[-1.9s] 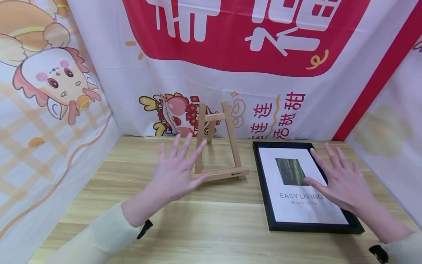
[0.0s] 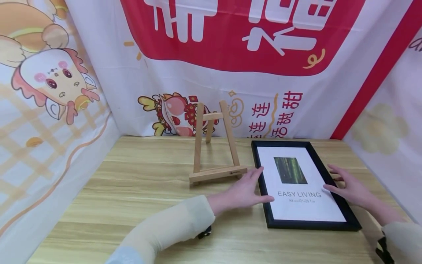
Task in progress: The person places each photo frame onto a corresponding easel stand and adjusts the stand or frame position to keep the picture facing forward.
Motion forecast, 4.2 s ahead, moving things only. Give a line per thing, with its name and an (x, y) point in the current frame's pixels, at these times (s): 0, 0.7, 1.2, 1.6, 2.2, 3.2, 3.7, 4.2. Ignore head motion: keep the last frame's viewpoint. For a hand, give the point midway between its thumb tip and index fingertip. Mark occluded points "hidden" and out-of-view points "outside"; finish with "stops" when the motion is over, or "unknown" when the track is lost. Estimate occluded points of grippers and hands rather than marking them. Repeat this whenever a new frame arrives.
black photo frame with forest print: (295, 181) (295, 181) (302, 184) (303, 184) (302, 183) (305, 163) (288, 151) (260, 140)
left hand: (266, 180) (262, 177) (264, 178) (264, 180) (264, 180) (261, 164) (243, 157) (216, 153)
right hand: (321, 175) (323, 177) (329, 181) (330, 185) (331, 184) (339, 167) (329, 160) (300, 147)

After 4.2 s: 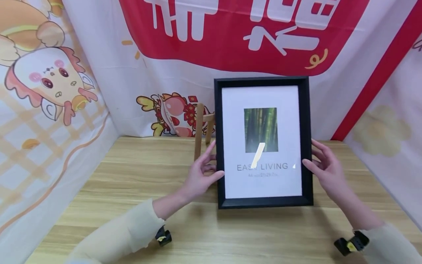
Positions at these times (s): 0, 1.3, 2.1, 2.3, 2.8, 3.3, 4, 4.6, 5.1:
black photo frame with forest print: (262, 142) (212, 109) (213, 119) (214, 120) (214, 120) (213, 120) (213, 121) (219, 121) (234, 120)
small wooden easel stand: (212, 174) (212, 174) (212, 174) (212, 174) (212, 174) (212, 174) (217, 178) (222, 177) (233, 178)
left hand: (217, 155) (170, 128) (173, 137) (174, 137) (174, 140) (178, 163) (180, 167) (185, 167) (197, 164)
right hand: (302, 149) (250, 115) (247, 124) (248, 124) (249, 128) (252, 150) (245, 156) (251, 157) (263, 159)

